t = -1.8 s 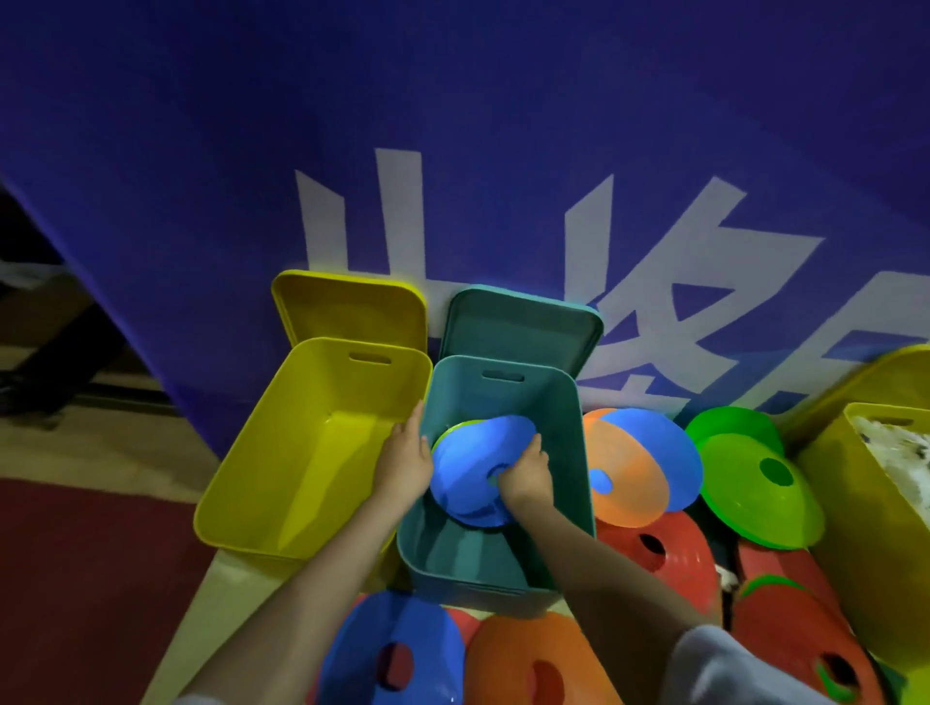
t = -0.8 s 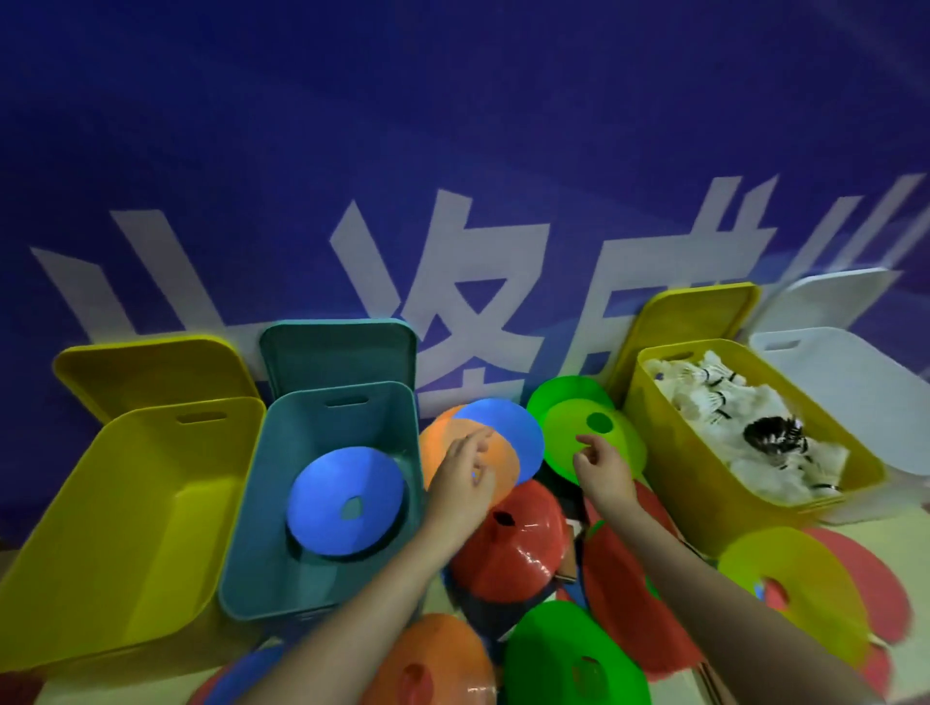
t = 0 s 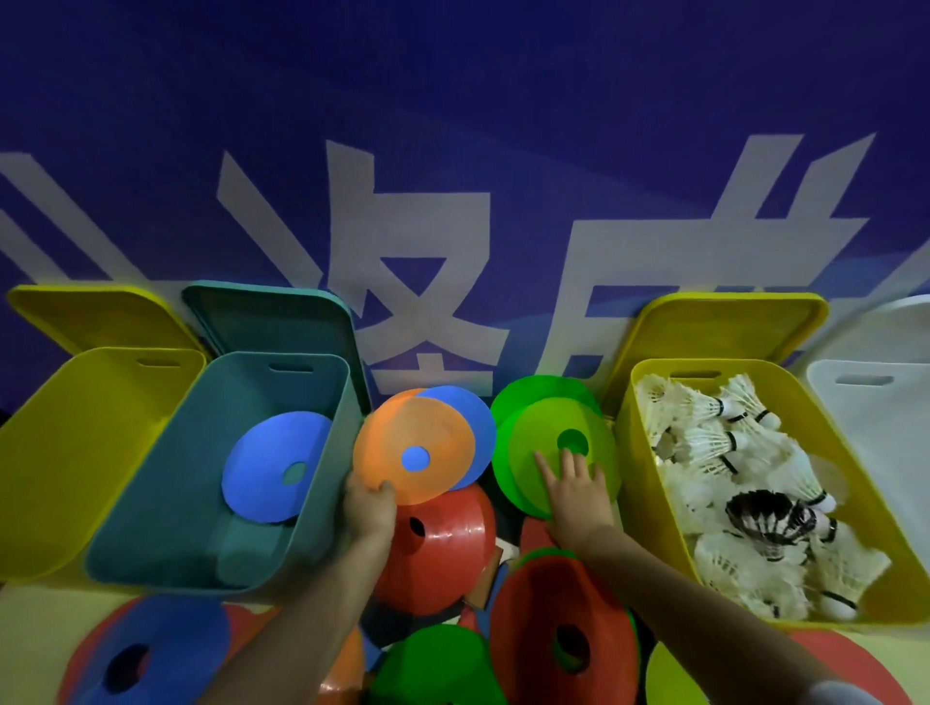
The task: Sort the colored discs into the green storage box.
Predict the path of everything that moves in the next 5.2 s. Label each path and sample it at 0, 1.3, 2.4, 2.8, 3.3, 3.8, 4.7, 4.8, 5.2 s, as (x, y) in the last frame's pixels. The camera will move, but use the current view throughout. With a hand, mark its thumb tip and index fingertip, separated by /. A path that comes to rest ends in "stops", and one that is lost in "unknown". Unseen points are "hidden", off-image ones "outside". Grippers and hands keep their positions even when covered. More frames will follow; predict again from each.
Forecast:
orange disc cone: (414, 451) (217, 439) (169, 461) outside outside hidden hidden hidden hidden
yellow disc cone: (564, 452) (447, 421) (339, 409) (315, 407) (258, 448) (268, 468) (279, 464) stops
blue disc cone: (465, 426) (465, 426) (465, 426) (465, 426) (465, 426) (465, 426) (437, 446) (439, 447) (431, 457)
green disc cone: (532, 414) (532, 414) (532, 414) (532, 414) (532, 414) (532, 414) (556, 443) (557, 442) (552, 456)
left hand: (388, 487)/(369, 471) (198, 421)/(203, 381) (244, 455)/(243, 424) (178, 406)/(183, 373) (159, 429)/(170, 401) (162, 430)/(174, 403) (397, 466)/(379, 438) (399, 461)/(384, 438) (424, 489)/(385, 447)
right hand: (548, 515)/(538, 442) (514, 434)/(518, 382) (392, 428)/(401, 390) (369, 405)/(373, 368) (282, 447)/(316, 397) (288, 449)/(323, 434) (578, 483)/(593, 504) (575, 474)/(575, 499) (564, 496)/(595, 466)

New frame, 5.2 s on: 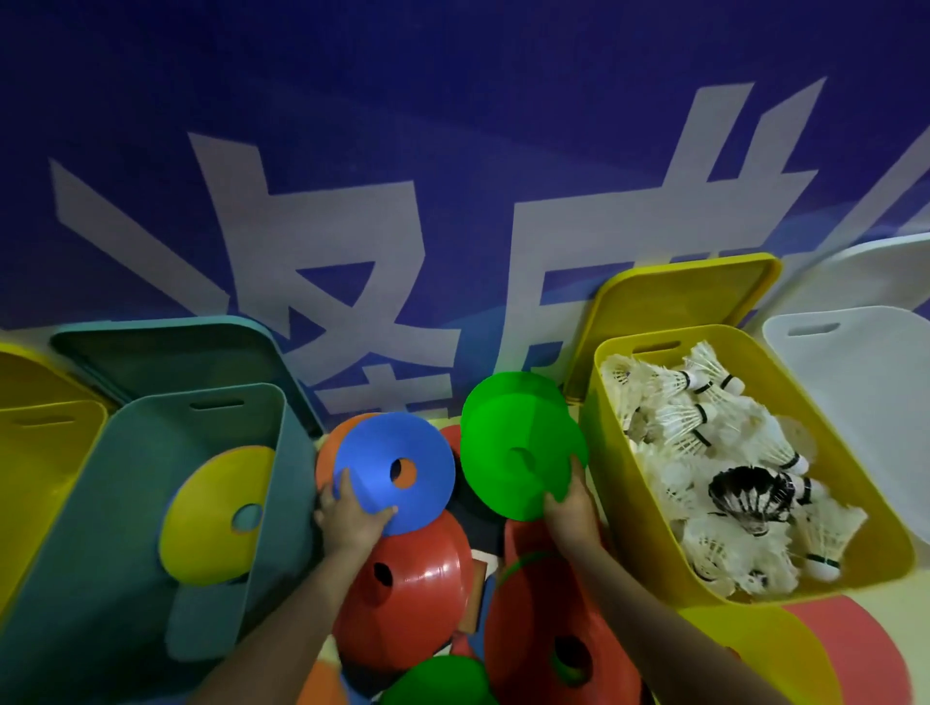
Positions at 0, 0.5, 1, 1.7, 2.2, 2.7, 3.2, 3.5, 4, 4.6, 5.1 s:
blue disc cone: (395, 472) (415, 471) (397, 455) (122, 513) (201, 538) (201, 538) hidden hidden hidden hidden hidden
green disc cone: (523, 452) (515, 445) (520, 442) (325, 459) (251, 457) (202, 531) (219, 534) stops
orange disc cone: (340, 448) (340, 448) (340, 448) (340, 448) (340, 448) (340, 448) (340, 448) (340, 448) (386, 469) (391, 468) (339, 478)
green disc cone: (504, 392) (504, 392) (504, 392) (504, 392) (504, 392) (504, 392) (504, 392) (504, 392) (515, 426) (500, 430) (512, 443)
left hand: (392, 510)/(343, 472) (362, 493)/(364, 465) (313, 449)/(328, 415) (32, 520)/(42, 477) (145, 526)/(151, 459) (72, 526)/(60, 471) (97, 544)/(112, 500) (279, 499)/(302, 455) (352, 445)/(344, 423) (363, 433)/(370, 421) (283, 418)/(298, 400)
right hand: (541, 495)/(568, 457) (552, 471)/(567, 415) (581, 431)/(579, 401) (391, 466)/(395, 421) (304, 477)/(328, 421) (232, 514)/(246, 465) (217, 461)/(211, 418) (460, 469)/(490, 440) (552, 466)/(569, 457) (547, 444)/(545, 435) (573, 456)/(579, 432)

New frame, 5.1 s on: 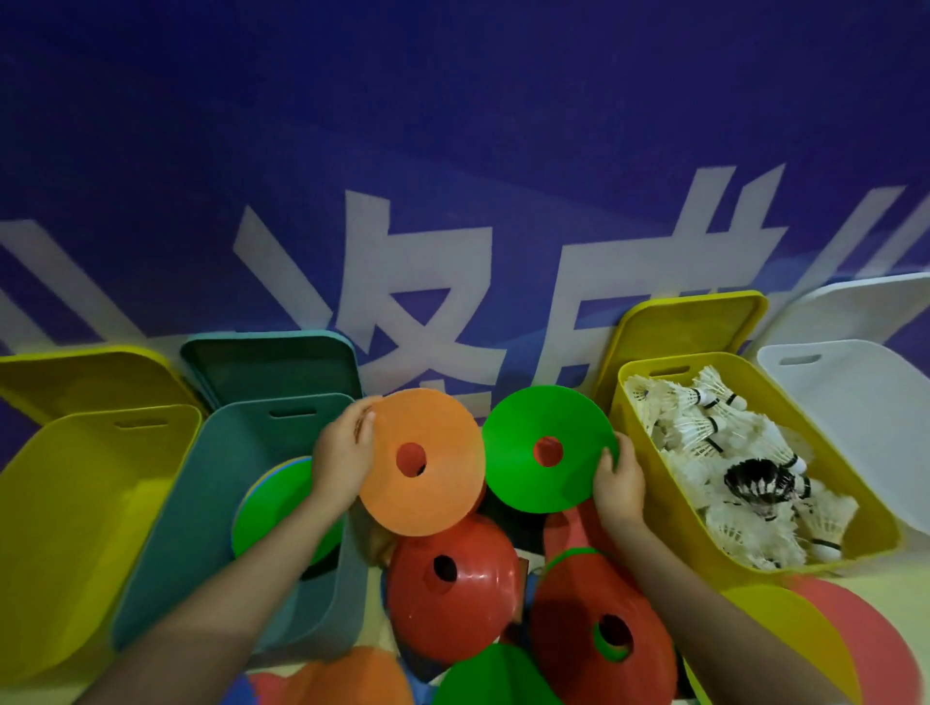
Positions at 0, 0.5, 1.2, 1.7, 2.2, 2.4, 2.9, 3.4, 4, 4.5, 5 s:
orange disc cone: (418, 461) (268, 470) (282, 517) (213, 571) (213, 571) hidden hidden hidden hidden hidden hidden
green disc cone: (549, 449) (458, 443) (376, 458) (263, 475) (278, 511) (267, 524) (280, 535) stops
red disc cone: hidden (391, 494) (391, 494) (391, 494) (391, 494) (391, 494) (391, 494) (432, 476) (442, 454) (385, 450) (361, 467)
red disc cone: (452, 583) (452, 583) (452, 583) (452, 583) (452, 583) (452, 583) (452, 583) (455, 575) (522, 518) (493, 451) (513, 522)
left hand: (368, 414)/(378, 401) (207, 462)/(218, 442) (251, 514)/(250, 492) (185, 488)/(182, 456) (173, 498)/(177, 463) (176, 498)/(177, 467) (378, 448)/(387, 417) (408, 449)/(397, 425) (415, 420)/(427, 400) (326, 426)/(335, 401) (299, 475)/(297, 434)
right hand: (606, 455)/(608, 436) (522, 445)/(523, 418) (448, 462)/(448, 435) (324, 459)/(329, 411) (302, 514)/(332, 484) (301, 521)/(312, 516) (506, 487)/(508, 486) (462, 555)/(509, 518) (535, 483)/(582, 467) (513, 457)/(501, 438) (543, 549)/(577, 526)

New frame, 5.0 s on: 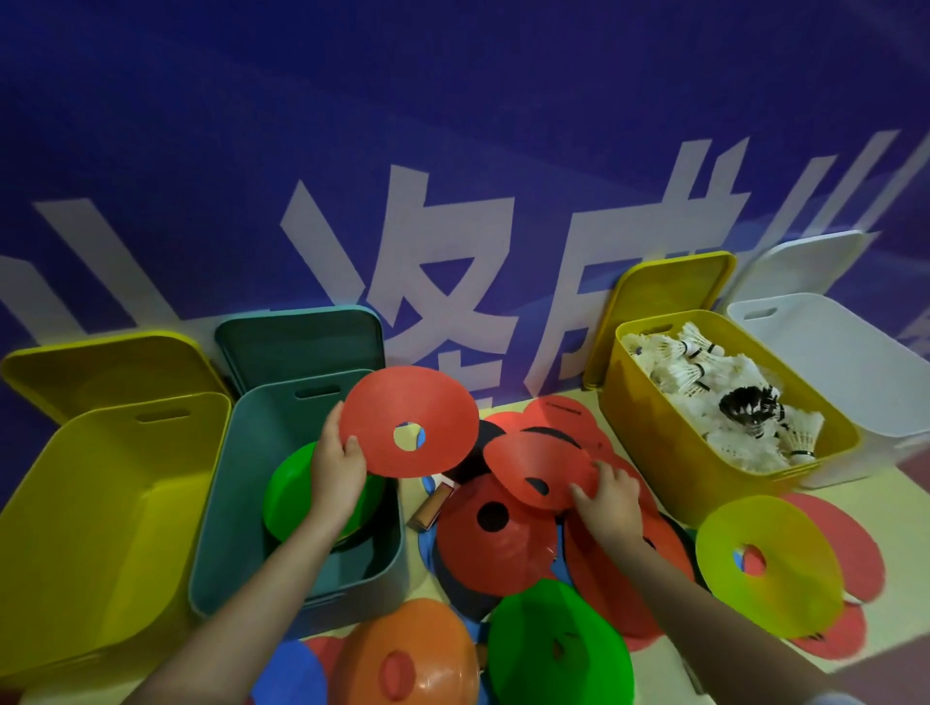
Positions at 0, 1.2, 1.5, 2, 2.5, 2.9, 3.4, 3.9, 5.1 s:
red disc cone: (408, 423) (314, 474) (309, 488) hidden hidden hidden hidden hidden hidden
red disc cone: (541, 468) (413, 420) (381, 429) (303, 482) (323, 493) stops
red disc cone: (494, 532) (494, 532) (494, 532) (494, 532) (494, 532) (494, 532) (494, 532) (498, 525) (489, 457)
orange disc cone: (629, 574) (629, 574) (629, 574) (629, 574) (629, 574) (629, 574) (629, 574) (628, 544) (601, 453)
left hand: (350, 436)/(342, 400) (268, 478)/(258, 458) (257, 461)/(261, 438) (221, 480)/(209, 447) (225, 478)/(215, 446) (226, 490)/(221, 449) (491, 514)/(501, 493) (536, 563)/(519, 504) (496, 459)/(473, 436)
right hand: (572, 486)/(597, 464) (477, 417)/(471, 397) (447, 416)/(440, 395) (344, 444)/(336, 415) (357, 476)/(372, 453) (363, 456)/(356, 431) (638, 527)/(641, 505) (626, 647)/(611, 547) (633, 438)/(629, 412)

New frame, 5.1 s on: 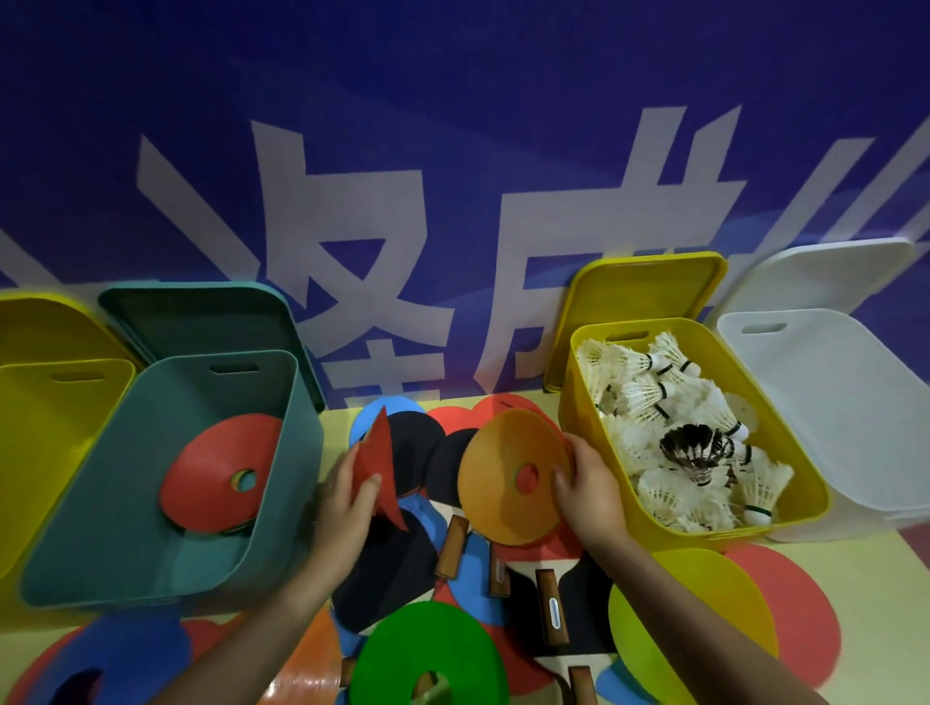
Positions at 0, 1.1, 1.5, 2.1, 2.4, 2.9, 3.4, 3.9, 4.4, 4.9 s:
red disc cone: (379, 468) (364, 511) (284, 438) (195, 442) (242, 468) (273, 435) stops
orange disc cone: (516, 477) (510, 477) (452, 430) (335, 412) (301, 428) (236, 448) (184, 449) (194, 480) (191, 498) (191, 498)
left hand: (380, 473)/(369, 441) (290, 519)/(324, 507) (191, 464)/(200, 442) (99, 464)/(85, 419) (169, 468)/(171, 441) (125, 428)/(121, 393) (111, 455)/(107, 413) (99, 454)/(102, 421) (155, 549)/(194, 531) outside/(284, 692)
right hand: (555, 465)/(559, 434) (531, 417)/(529, 411) (517, 405)/(509, 388) (390, 439)/(401, 411) (355, 445)/(367, 413) (294, 444)/(297, 417) (228, 412)/(237, 385) (229, 482)/(259, 443) (370, 505)/(363, 492) outside

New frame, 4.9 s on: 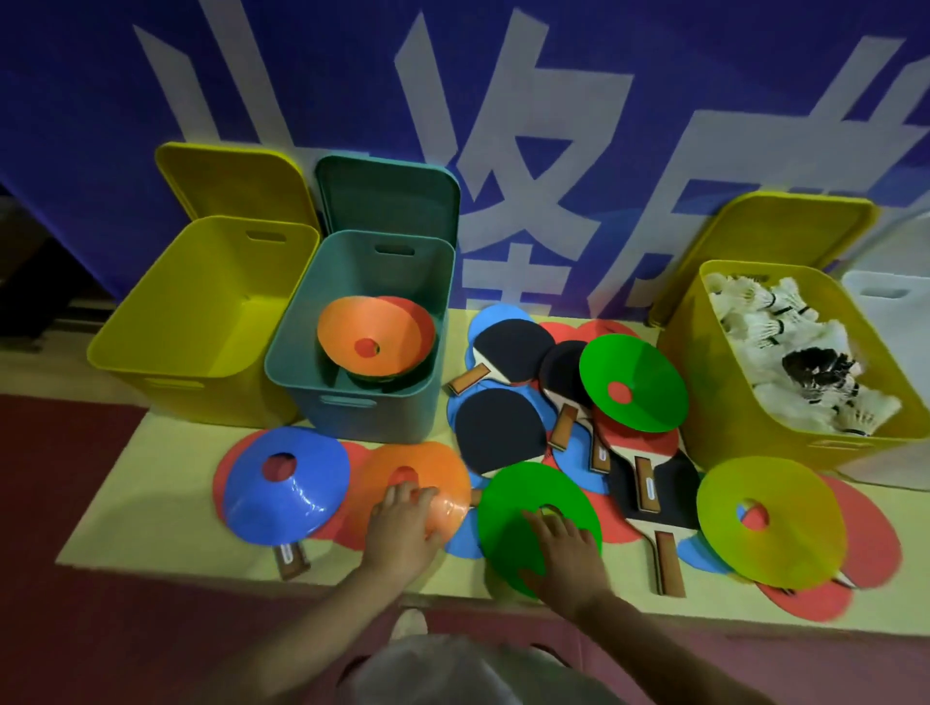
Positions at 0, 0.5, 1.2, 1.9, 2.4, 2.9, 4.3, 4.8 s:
orange disc cone: (410, 491) (411, 493) (405, 451) (348, 297) (347, 300) (339, 310) stops
green disc cone: (538, 525) (541, 536) (560, 422) (509, 341) (472, 341) (428, 302) (366, 338) (366, 338)
blue disc cone: (286, 483) (286, 483) (286, 483) (286, 483) (286, 483) (286, 483) (286, 480) (328, 482)
left hand: (440, 532)/(435, 495) (457, 537)/(431, 471) (358, 410)/(361, 370) (293, 302)/(269, 268) (353, 313)/(328, 271) (342, 287)/(350, 259) (314, 500)/(306, 468) (350, 551)/(335, 476)
right hand: (518, 594)/(527, 532) (535, 656)/(529, 542) (618, 396)/(620, 366) (553, 366)/(561, 337) (508, 369)/(534, 344) (469, 310)/(491, 275) (393, 406)/(396, 393) (463, 440)/(469, 406)

